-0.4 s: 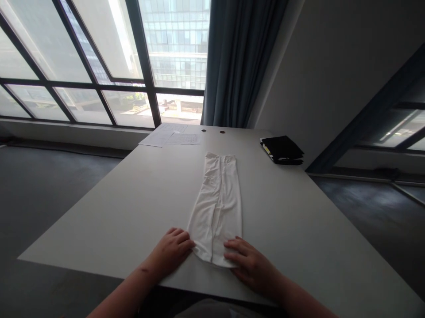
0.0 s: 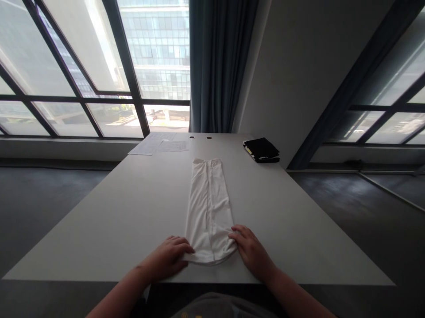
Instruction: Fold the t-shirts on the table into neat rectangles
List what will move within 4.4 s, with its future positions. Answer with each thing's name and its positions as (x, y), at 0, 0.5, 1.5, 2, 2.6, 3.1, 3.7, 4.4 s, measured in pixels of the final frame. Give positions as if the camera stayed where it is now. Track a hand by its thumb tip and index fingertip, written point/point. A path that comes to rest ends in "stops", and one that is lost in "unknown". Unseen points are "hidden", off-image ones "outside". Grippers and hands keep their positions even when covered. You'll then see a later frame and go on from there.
left hand: (183, 262)/(193, 256) (182, 242)/(195, 239) (195, 207)/(195, 200) (196, 205)/(198, 200) (191, 224)/(190, 217) (190, 232)/(191, 227) (183, 245)/(183, 248) (194, 208)/(197, 203)
right hand: (239, 242)/(227, 237) (232, 243)/(224, 228) (227, 206)/(225, 201) (230, 205)/(225, 200) (233, 222)/(230, 216) (236, 232)/(234, 227) (240, 237)/(236, 236) (225, 223)/(221, 211)

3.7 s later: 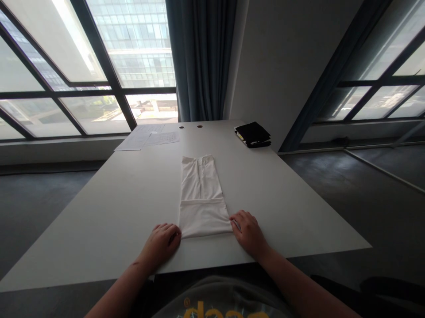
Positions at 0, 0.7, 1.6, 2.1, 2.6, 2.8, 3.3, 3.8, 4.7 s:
white t-shirt: (203, 196) (203, 199) (203, 203) (203, 205) (203, 198) (203, 200) (204, 204) stops
left hand: (178, 236)/(178, 239) (187, 200)/(190, 194) (183, 158)/(181, 156) (184, 158)/(183, 157) (185, 159)/(185, 158) (183, 173)/(184, 172) (194, 174)/(196, 170) (186, 175)/(185, 170) (183, 179)/(183, 185)
right hand: (233, 222)/(230, 222) (219, 211)/(214, 199) (208, 154)/(210, 151) (206, 158)/(208, 157) (207, 155)/(208, 153) (211, 169)/(208, 165) (208, 172)/(204, 168) (210, 174)/(211, 166) (216, 178)/(215, 176)

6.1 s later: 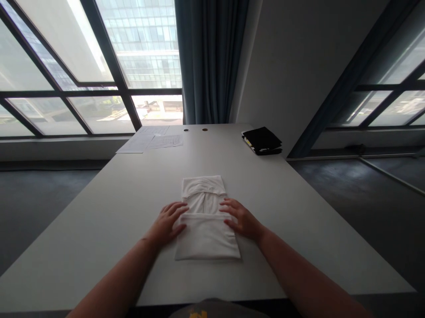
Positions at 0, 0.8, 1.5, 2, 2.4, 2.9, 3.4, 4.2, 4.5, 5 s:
left hand: (185, 224)/(189, 210) (184, 251)/(196, 246) (186, 196)/(186, 194) (202, 204)/(202, 193) (191, 197)/(192, 194) (186, 193)/(187, 193) (198, 200)/(201, 196) (197, 199)/(196, 192) (200, 202)/(197, 198) (203, 206)/(200, 206)
right hand: (224, 222)/(218, 213) (229, 250)/(220, 243) (225, 196)/(223, 192) (208, 211)/(207, 196) (215, 202)/(214, 192) (224, 193)/(222, 193) (219, 198)/(213, 191) (216, 200)/(214, 190) (211, 207)/(206, 201) (216, 202)/(216, 200)

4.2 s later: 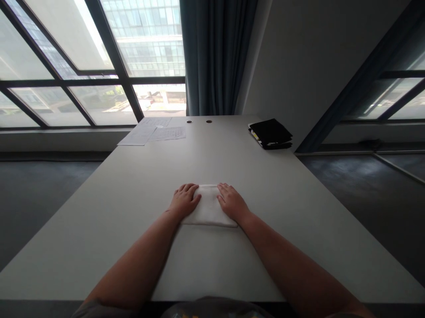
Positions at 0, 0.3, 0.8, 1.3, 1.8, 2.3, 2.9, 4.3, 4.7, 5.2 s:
white t-shirt: (209, 206) (209, 223) (209, 222) (207, 219) (206, 217) (209, 212) (214, 207) (271, 127) stops
left hand: (199, 195)/(198, 187) (203, 199)/(199, 194) (205, 202)/(202, 202) (201, 195)/(199, 199) (198, 194)/(198, 196) (195, 193)/(192, 199) (187, 188)/(185, 194) (186, 188)/(183, 193) (188, 187)/(185, 191) (188, 165)/(185, 167)
right hand: (219, 196)/(217, 186) (213, 204)/(209, 197) (219, 199)/(219, 196) (219, 196)/(219, 186) (217, 202)/(212, 195) (222, 202)/(216, 188) (228, 201)/(219, 189) (275, 138)/(280, 135) (252, 160)/(255, 153) (219, 182)/(220, 174)

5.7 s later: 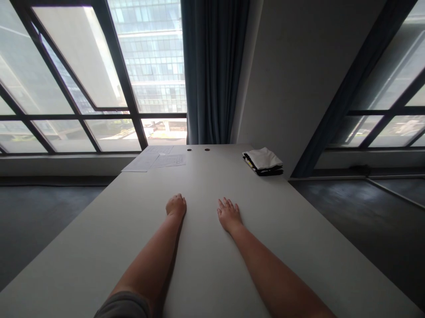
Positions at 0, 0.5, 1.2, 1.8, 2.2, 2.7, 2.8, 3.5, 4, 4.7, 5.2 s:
left hand: (183, 198)/(181, 200) (182, 217)/(182, 212) (184, 217)/(184, 208) (189, 216)/(189, 207) (191, 216)/(189, 206) (191, 216)/(189, 206) (191, 216)/(189, 206) (191, 214)/(189, 205) (191, 214)/(187, 204) (195, 215)/(192, 205) (192, 214)/(187, 204)
right hand: (219, 209)/(219, 200) (231, 220)/(228, 210) (230, 219)/(227, 210) unknown

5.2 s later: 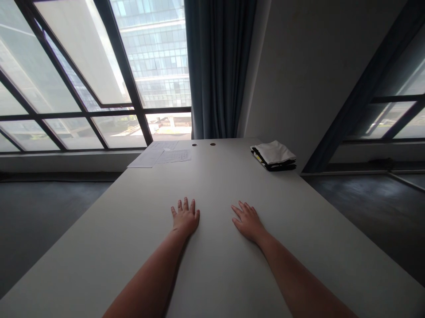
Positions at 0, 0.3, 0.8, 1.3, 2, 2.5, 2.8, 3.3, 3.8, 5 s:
white t-shirt: (275, 152) (275, 152) (275, 152) (275, 152) (275, 152) (275, 152) (275, 152) (272, 155) (245, 187) (213, 201)
stack of folded black t-shirts: (274, 163) (274, 163) (274, 163) (274, 163) (274, 163) (274, 163) (272, 163) (271, 166) (246, 205) (224, 221)
left hand: (198, 211)/(193, 201) (199, 211)/(193, 200) (201, 212)/(197, 201) (188, 210)/(181, 201) (188, 212)/(181, 202) (188, 212)/(181, 202) (188, 213)/(181, 203) (189, 210)/(182, 201) (194, 206)/(189, 197) (192, 212)/(191, 206)
right hand: (235, 219)/(233, 206) (235, 219)/(233, 206) (235, 219)/(233, 206) (234, 215)/(234, 203) (252, 186)/(256, 183) (264, 171)/(271, 172) (269, 168)/(280, 170) (266, 175)/(269, 176) (234, 213)/(235, 214) (205, 239)/(201, 231)

